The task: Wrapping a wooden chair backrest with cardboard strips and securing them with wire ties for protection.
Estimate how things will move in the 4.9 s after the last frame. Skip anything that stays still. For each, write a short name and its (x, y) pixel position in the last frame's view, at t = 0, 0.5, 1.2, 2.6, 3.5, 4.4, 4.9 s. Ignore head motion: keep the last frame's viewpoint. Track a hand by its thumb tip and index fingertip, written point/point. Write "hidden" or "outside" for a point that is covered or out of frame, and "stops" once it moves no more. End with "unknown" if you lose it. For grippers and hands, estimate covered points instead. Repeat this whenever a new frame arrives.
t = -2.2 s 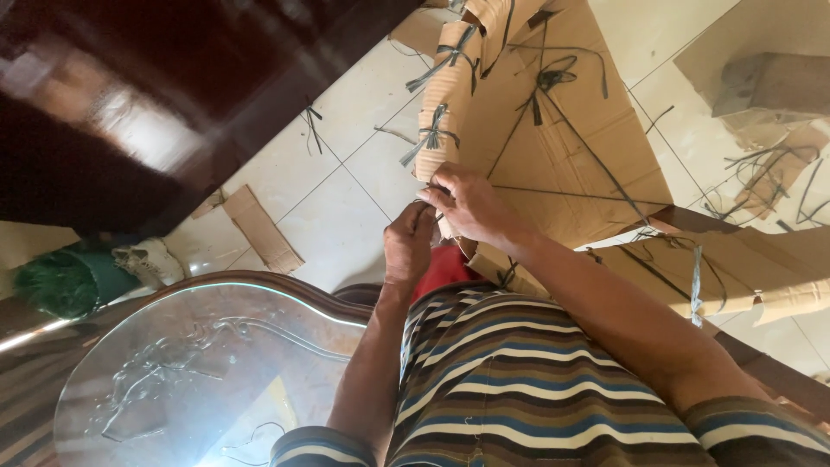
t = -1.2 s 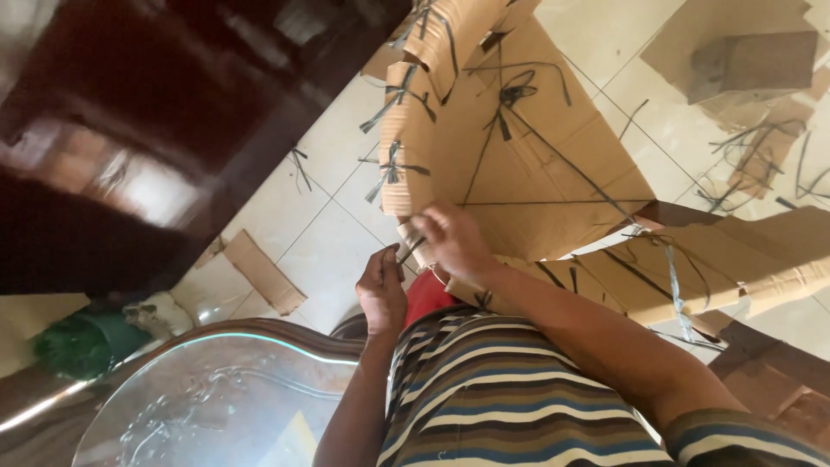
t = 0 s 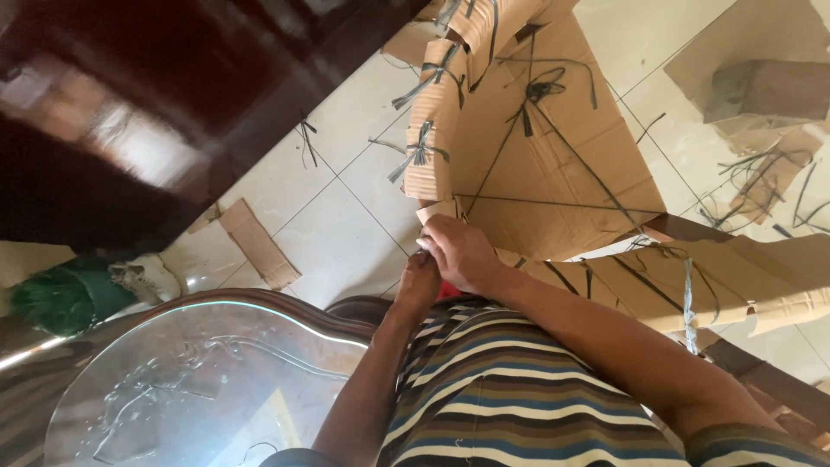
black tie strip: (425, 252) (435, 241) (446, 247) (443, 250) (442, 248) (447, 248) (446, 236)
left hand: (451, 255)/(454, 256) (442, 243)/(447, 249) (435, 248)/(442, 258) (438, 244)/(437, 258) (437, 246)/(436, 258) (435, 242)/(433, 262) (422, 244)/(422, 267)
right hand: (421, 240)/(428, 240) (446, 235)/(448, 241) (458, 242)/(452, 251) (446, 258)/(453, 248) (454, 234)/(452, 231) (461, 250)/(467, 249) (468, 228)/(470, 230)

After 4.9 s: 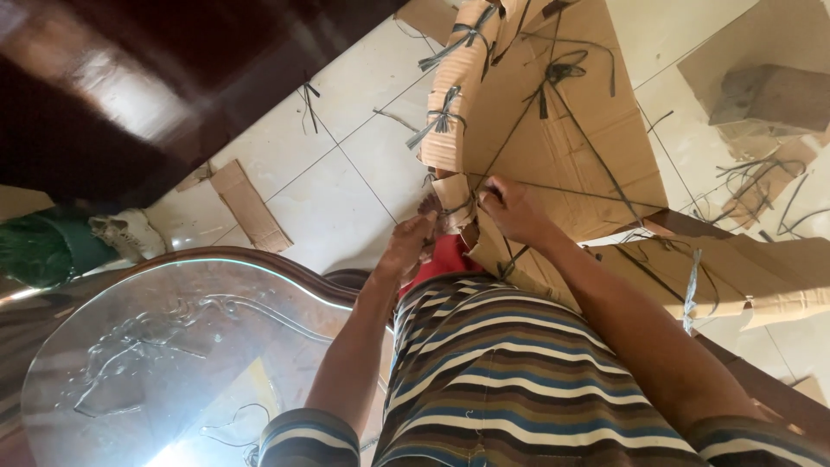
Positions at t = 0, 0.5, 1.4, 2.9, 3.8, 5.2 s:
black tie strip: (459, 208) (457, 206) (448, 190) (459, 188) (461, 193) (447, 197)
left hand: (434, 213)/(433, 236) (448, 226)/(445, 244) (438, 170)/(449, 184) (455, 201)/(462, 193) (453, 197)/(453, 200) (438, 201)/(431, 187)
right hand: (481, 202)/(482, 204) (476, 209)/(472, 208) (457, 196)/(456, 198) (461, 190)/(465, 182) (469, 204)/(470, 193) (464, 208)/(461, 203)

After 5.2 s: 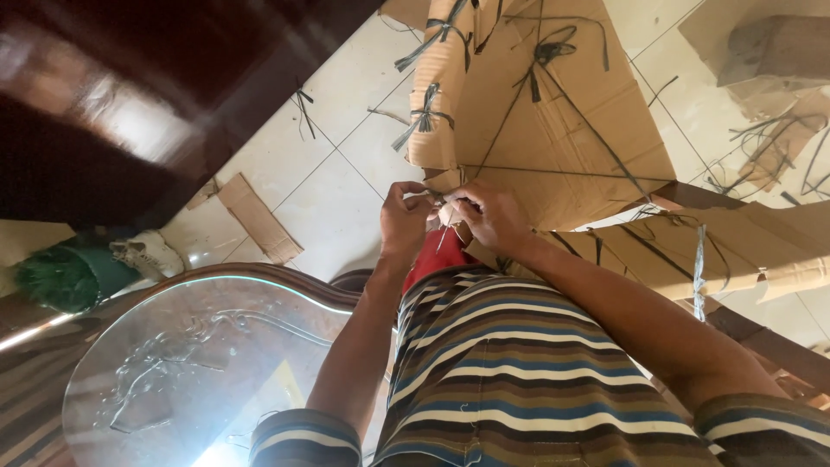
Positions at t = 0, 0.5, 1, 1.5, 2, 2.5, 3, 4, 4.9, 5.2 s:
black tie strip: (438, 196) (439, 196) (442, 196) (438, 196) (444, 194) (446, 192) (455, 187) (485, 188) stops
left hand: (430, 201)/(423, 188) (440, 202)/(421, 189) (440, 204)/(419, 190) (436, 204)/(418, 190) (437, 205)/(420, 194) (431, 213)/(418, 202) (425, 209)/(411, 201) (458, 227)/(431, 201) (504, 258)/(458, 267) (558, 284)/(522, 286)
right hand: (456, 206)/(453, 201) (454, 207)/(451, 198) (453, 206)/(450, 199) (448, 206)/(445, 195) (453, 172)/(450, 176) (465, 163)/(460, 172) (483, 176)/(501, 139) (572, 272)/(549, 252) (676, 299)/(662, 264) (671, 301)/(667, 265)

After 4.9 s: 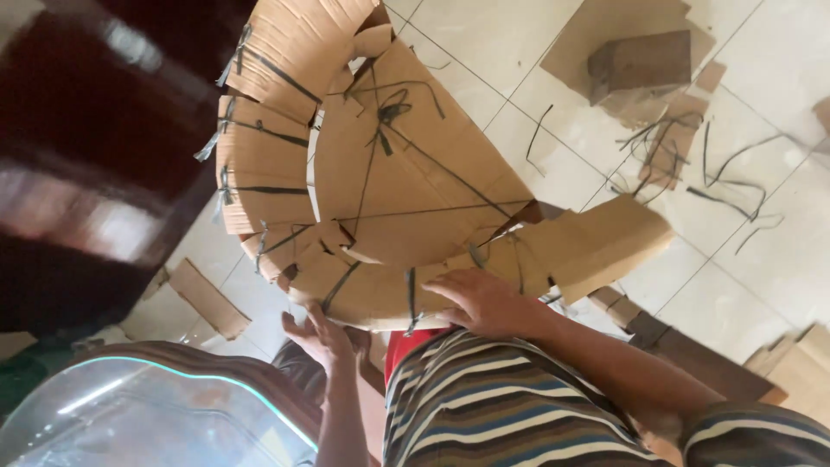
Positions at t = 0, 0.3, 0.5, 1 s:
left hand: (310, 303)/(282, 318) (397, 318)/(375, 326) (419, 326)/(397, 312) (408, 336)/(380, 334)
right hand: (439, 316)/(427, 286) (482, 318)/(475, 285) (480, 311)/(476, 282) (495, 314)/(472, 287)

